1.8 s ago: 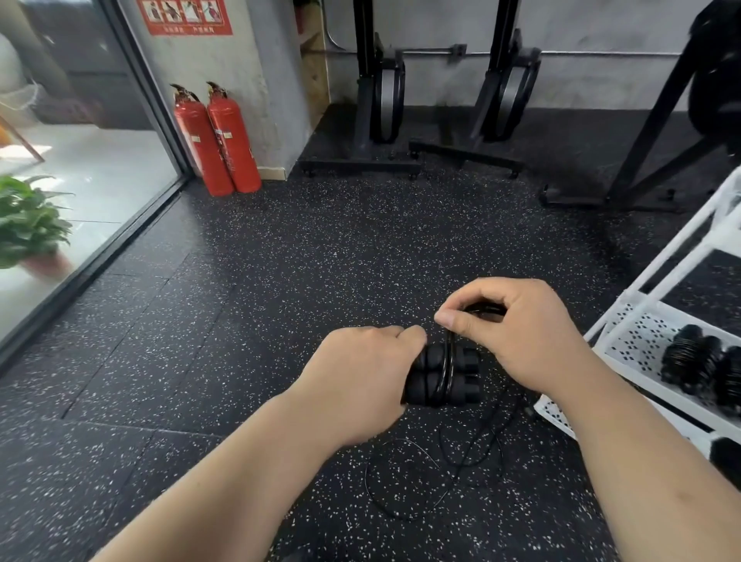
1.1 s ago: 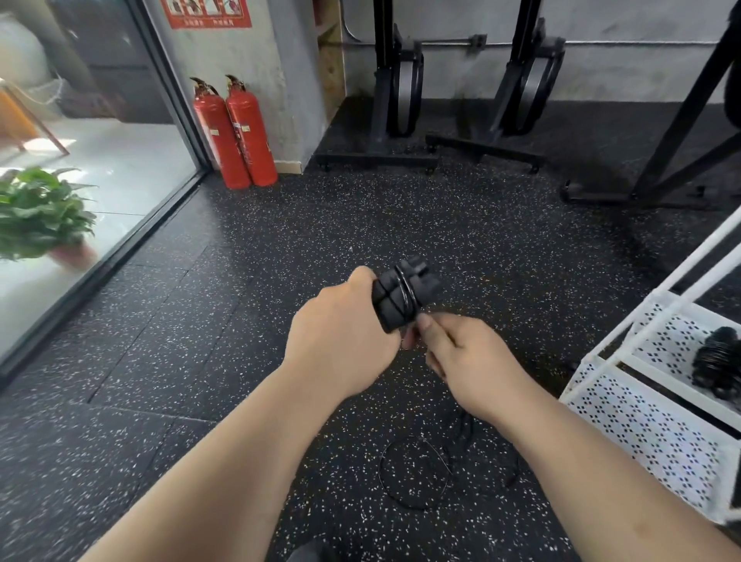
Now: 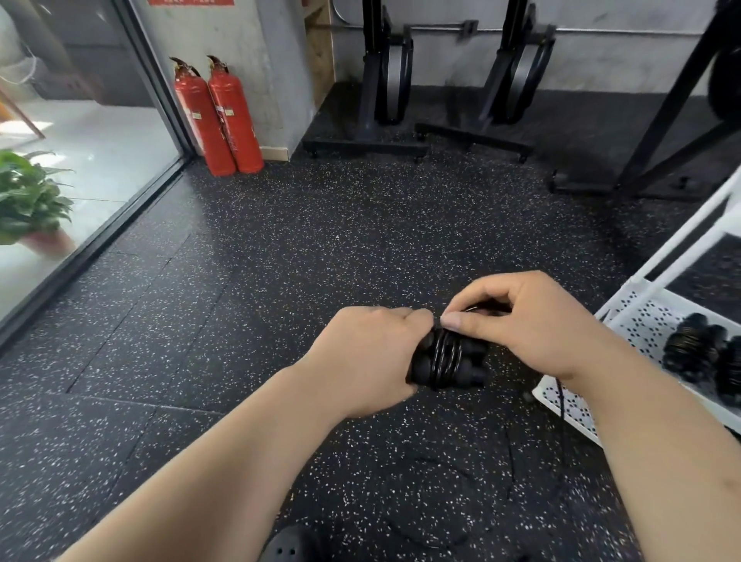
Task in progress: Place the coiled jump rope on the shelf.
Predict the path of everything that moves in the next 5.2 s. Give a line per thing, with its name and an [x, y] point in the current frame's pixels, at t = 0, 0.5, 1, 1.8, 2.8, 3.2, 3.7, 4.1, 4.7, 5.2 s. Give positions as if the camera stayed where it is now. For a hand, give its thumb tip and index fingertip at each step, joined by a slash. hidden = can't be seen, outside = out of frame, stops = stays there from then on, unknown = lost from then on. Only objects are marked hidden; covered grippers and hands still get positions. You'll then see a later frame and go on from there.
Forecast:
black jump rope: [438, 359] [443, 324] [389, 283] [424, 359] [387, 279] [380, 305] [431, 367] [449, 363] [452, 357] [433, 294]
left hand: [422, 367]/[417, 337] [449, 361]/[440, 314] [385, 316]/[372, 280] [398, 361]/[418, 330] [381, 308]/[362, 261] [366, 317]/[364, 287] [409, 366]/[430, 335] [436, 370]/[447, 331] [430, 372]/[439, 326] [425, 332]/[422, 280]
right hand: [442, 322]/[445, 317] [451, 289]/[461, 311] [418, 305]/[410, 332] [421, 334]/[433, 322] [406, 314]/[402, 342] [391, 334]/[400, 345] [427, 347]/[443, 329] [448, 327]/[465, 335] [448, 303]/[461, 328] [455, 309]/[447, 329]

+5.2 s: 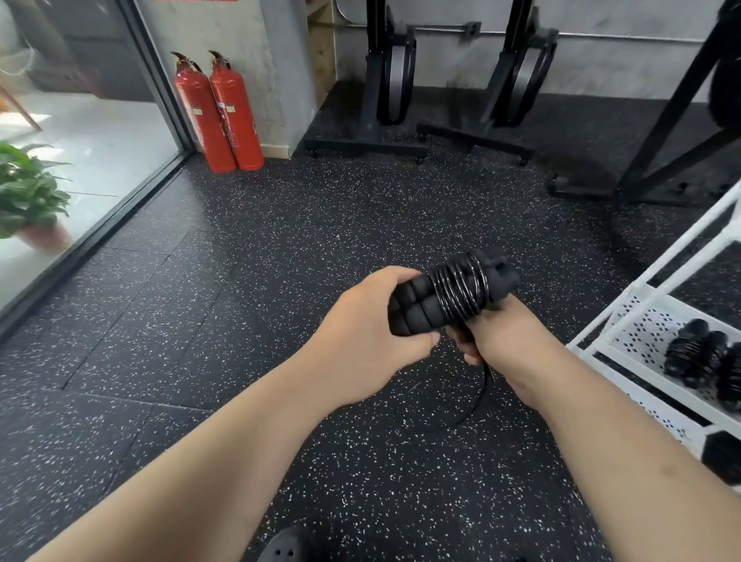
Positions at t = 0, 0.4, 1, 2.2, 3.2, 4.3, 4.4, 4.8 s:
black jump rope: [441, 297] [387, 285] [435, 364] [422, 269] [450, 342] [475, 340] [485, 333] [479, 283]
left hand: [433, 336]/[432, 283] [385, 314]/[374, 282] [410, 374]/[427, 338] [421, 308]/[395, 275] [430, 379]/[432, 314] [416, 304]/[435, 287] [421, 304]/[439, 296] [426, 283]/[431, 265]
right hand: [462, 313]/[454, 332] [407, 332]/[408, 342] [439, 341]/[446, 335] [434, 307]/[439, 349] [445, 323]/[456, 311] [467, 279]/[467, 304] [468, 271]/[475, 308] [447, 304]/[433, 322]

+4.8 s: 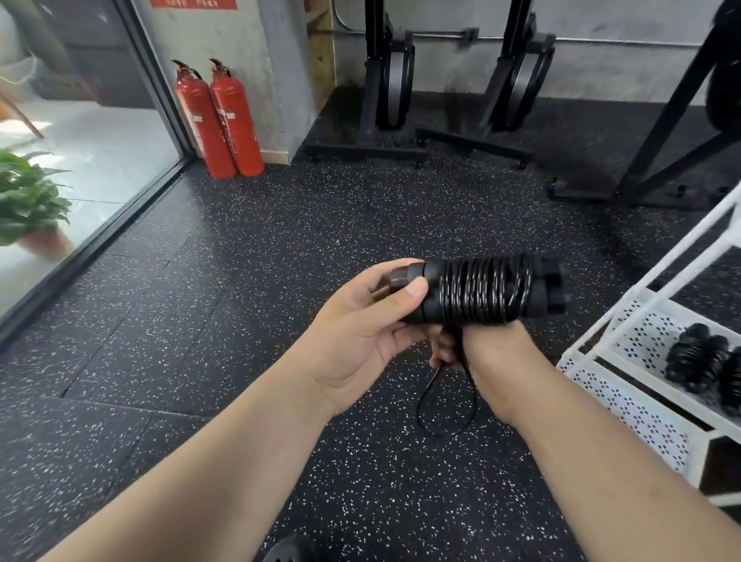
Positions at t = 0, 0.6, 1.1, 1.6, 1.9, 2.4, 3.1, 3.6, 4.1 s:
black jump rope: [477, 291] [387, 293] [414, 355] [410, 359] [419, 365] [421, 341] [400, 354] [396, 345] [406, 328]
left hand: [423, 291]/[429, 272] [378, 285]/[363, 246] [408, 332]/[411, 292] [400, 326]/[402, 314] [408, 329]/[424, 291] [403, 276]/[414, 284] [389, 266]/[399, 304] [384, 270]/[424, 314] [393, 254]/[436, 295]
right hand: [445, 311]/[432, 330] [395, 342]/[392, 351] [434, 325]/[445, 339] [429, 323]/[438, 337] [431, 320]/[436, 335] [442, 306]/[449, 303] [398, 302]/[402, 311] [402, 301]/[406, 300] [432, 269]/[421, 275]

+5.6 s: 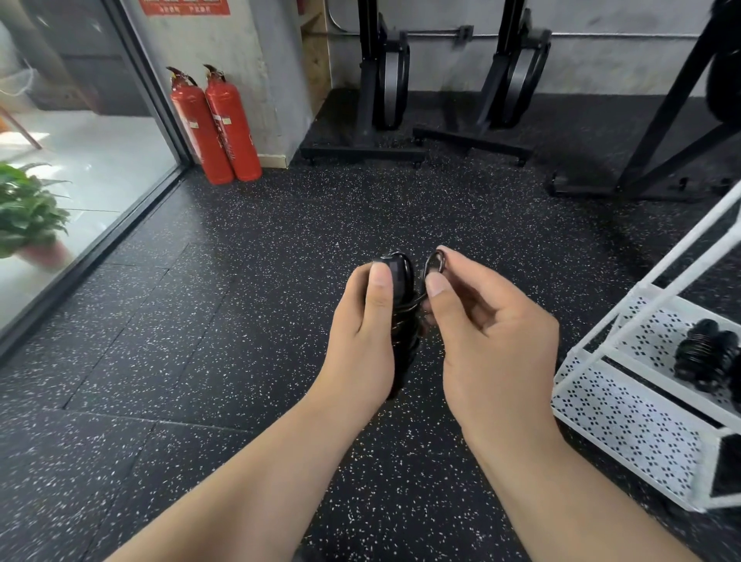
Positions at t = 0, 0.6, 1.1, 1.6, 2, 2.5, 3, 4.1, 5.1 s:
black jump rope: [404, 321] [400, 307] [401, 306] [416, 313] [417, 314] [405, 308] [406, 304] [416, 327] [394, 327]
left hand: [384, 268]/[410, 280] [381, 264]/[395, 257] [388, 259]/[409, 279] [421, 280]/[422, 275] [406, 270]/[418, 278] [391, 265]/[405, 274] [397, 268]/[403, 262] [398, 260]/[439, 284] [387, 256]/[416, 302]
right hand: [439, 281]/[445, 248] [428, 285]/[409, 259] [427, 282]/[431, 244] [431, 282]/[437, 286] [434, 275]/[465, 251] [437, 278]/[433, 252] [419, 286]/[419, 280] [438, 272]/[439, 249] [433, 293]/[434, 269]

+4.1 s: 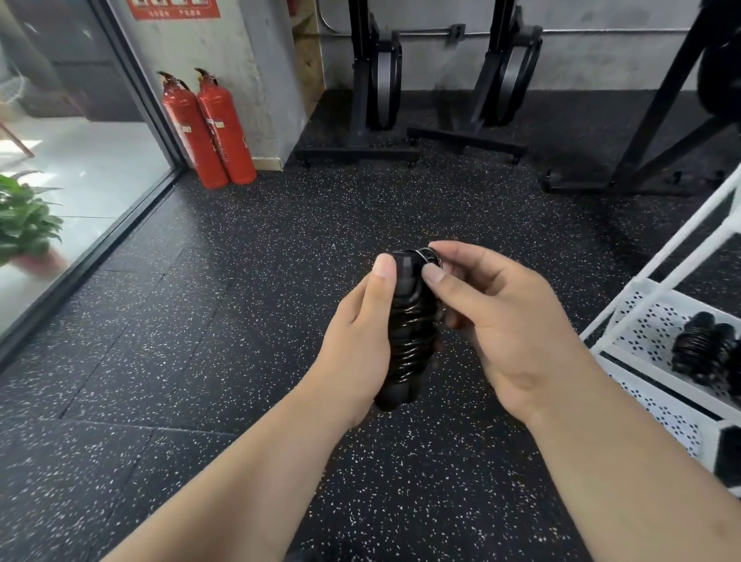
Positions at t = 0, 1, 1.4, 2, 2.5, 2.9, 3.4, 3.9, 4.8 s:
black jump rope: [410, 328] [389, 329] [386, 321] [402, 330] [505, 352] [703, 430] outside [740, 349] [669, 310]
left hand: [390, 261]/[433, 284] [379, 257]/[410, 302] [382, 264]/[389, 298] [398, 254]/[418, 293] [521, 325]/[510, 287] outside/[680, 414] outside [712, 364]/[709, 366] [658, 316]/[639, 316]
right hand: [431, 272]/[432, 249] [426, 293]/[427, 269] [394, 308]/[388, 308] [446, 280]/[450, 271] [534, 290]/[509, 296] outside/[694, 367] outside outside outside

